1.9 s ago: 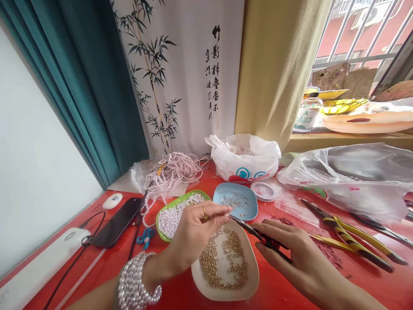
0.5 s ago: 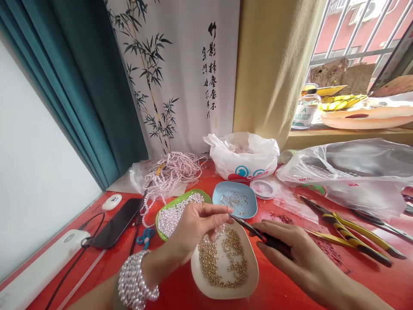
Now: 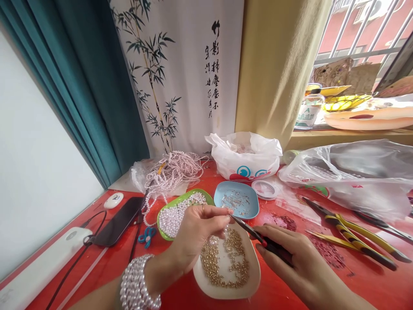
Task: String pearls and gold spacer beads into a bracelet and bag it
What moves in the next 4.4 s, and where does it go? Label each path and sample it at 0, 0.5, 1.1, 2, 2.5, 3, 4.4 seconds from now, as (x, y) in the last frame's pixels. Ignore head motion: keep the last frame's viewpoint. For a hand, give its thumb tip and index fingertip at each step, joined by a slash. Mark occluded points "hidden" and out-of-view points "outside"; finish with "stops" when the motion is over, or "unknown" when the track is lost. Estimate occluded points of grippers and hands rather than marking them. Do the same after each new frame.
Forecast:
left hand: (232, 218)/(233, 214) (232, 217)/(232, 213) (232, 216)/(232, 211) (233, 216)/(233, 206) (232, 220)/(232, 216) (227, 220)/(229, 221) (227, 216)/(231, 215)
right hand: (256, 244)/(252, 254) (255, 242)/(241, 237) (258, 241)/(240, 235) (259, 240)/(254, 251) (258, 242)/(254, 255) (256, 245)/(244, 248) (251, 242)/(239, 236)

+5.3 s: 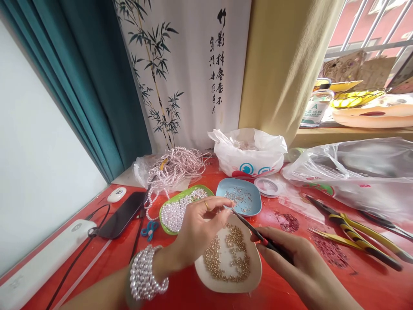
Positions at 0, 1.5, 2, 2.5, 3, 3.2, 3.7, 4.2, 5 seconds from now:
black-handled needle-nose pliers: (266, 241) (267, 238) (268, 239) (268, 243) (269, 243) (269, 242) (268, 240) (268, 238) (280, 231)
left hand: (229, 210)/(236, 206) (232, 214)/(237, 207) (235, 216)/(233, 212) (236, 218)/(232, 214) (237, 219)/(232, 215) (237, 220)/(231, 216) (237, 223)/(232, 219) (236, 226)/(233, 222) (242, 225)/(236, 220)
right hand: (256, 238)/(245, 244) (260, 237)/(248, 237) (256, 238)/(254, 252) (259, 241)/(257, 257) (259, 242)/(259, 257) (262, 242)/(260, 254) (271, 243)/(260, 239) (269, 241)/(259, 236) (281, 238)/(272, 234)

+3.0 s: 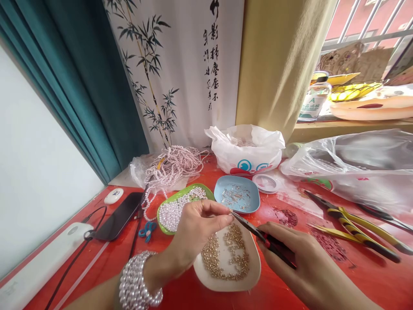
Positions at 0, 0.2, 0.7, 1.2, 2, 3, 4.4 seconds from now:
black-handled needle-nose pliers: (267, 240) (267, 240) (266, 238) (266, 236) (278, 228) (284, 244) (284, 244)
pearl and gold bead bracelet: hidden hidden hidden hidden hidden (247, 275) outside
left hand: (234, 217)/(229, 213) (234, 218)/(228, 214) (234, 222)/(229, 217) (233, 224)/(230, 220) (239, 224)/(233, 219) (248, 240)/(255, 232) outside
right hand: (257, 240)/(257, 255) (259, 240)/(258, 252) (268, 240)/(258, 237) (267, 239)/(257, 234) (279, 235)/(270, 231) (255, 254)/(251, 260) outside

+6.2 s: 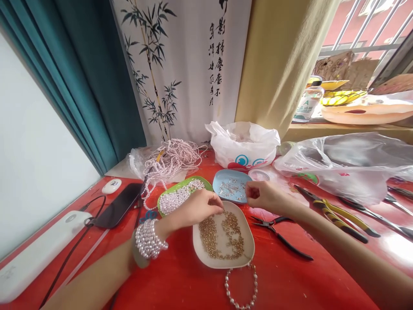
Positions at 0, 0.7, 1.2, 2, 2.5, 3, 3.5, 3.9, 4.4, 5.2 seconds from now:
small metal pin with beads: hidden (237, 196) (235, 199) (232, 206) (236, 202) (235, 202) (235, 203) (236, 205) stops
left hand: (222, 211)/(224, 211) (223, 206)/(225, 207) (234, 217)/(238, 218) (236, 205)/(231, 205) (198, 191)/(201, 191) (201, 193)/(205, 194) (233, 203)/(229, 199) (236, 206)/(232, 202) (238, 209)/(235, 206) (238, 208)/(241, 204)
right hand: (251, 201)/(252, 200) (244, 197)/(239, 196) (245, 188)/(223, 197) (234, 206)/(234, 213) (237, 198)/(241, 207) (236, 200)/(240, 210) (242, 208)/(241, 215) (243, 212)/(242, 219) (245, 213)/(242, 220) (237, 206)/(241, 208)

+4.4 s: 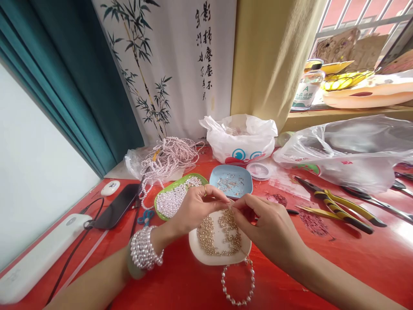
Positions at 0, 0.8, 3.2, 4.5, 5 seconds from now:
pearl and gold bead bracelet: (238, 282) (238, 282) hidden (259, 259) (252, 252)
right hand: (239, 209)/(236, 216) (231, 202)/(236, 204) (245, 228)/(248, 231) (257, 250)/(261, 242) (250, 250)/(251, 253)

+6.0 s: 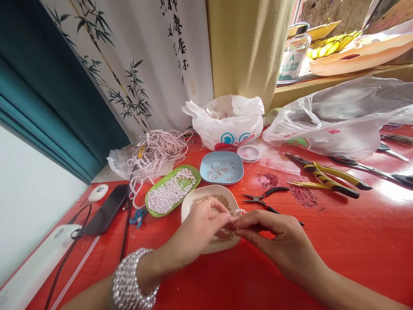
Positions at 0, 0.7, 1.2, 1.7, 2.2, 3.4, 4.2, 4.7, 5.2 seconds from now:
black-handled needle-nose pliers: (263, 200) (263, 200) (263, 200) (263, 200) (263, 200) (271, 238) (271, 238) (272, 246) (271, 246)
pearl and gold bead bracelet: (237, 219) (237, 228) (239, 231) (252, 239) (250, 240) (242, 239) (245, 241) stops
left hand: (234, 212)/(228, 216) (233, 215)/(233, 213) (239, 223)/(246, 219) (242, 223)/(251, 222) (245, 230)/(246, 227) (239, 228)/(244, 225) (241, 223)/(243, 226) (240, 222)/(240, 221) (241, 222)/(242, 220)
right hand: (237, 230)/(235, 232) (239, 229)/(238, 239) (242, 227)/(245, 236) (247, 224)/(252, 237) (253, 211)/(249, 218) (285, 257)/(258, 238) (275, 245)/(256, 229) (283, 247)/(268, 261) (278, 249)/(265, 260)

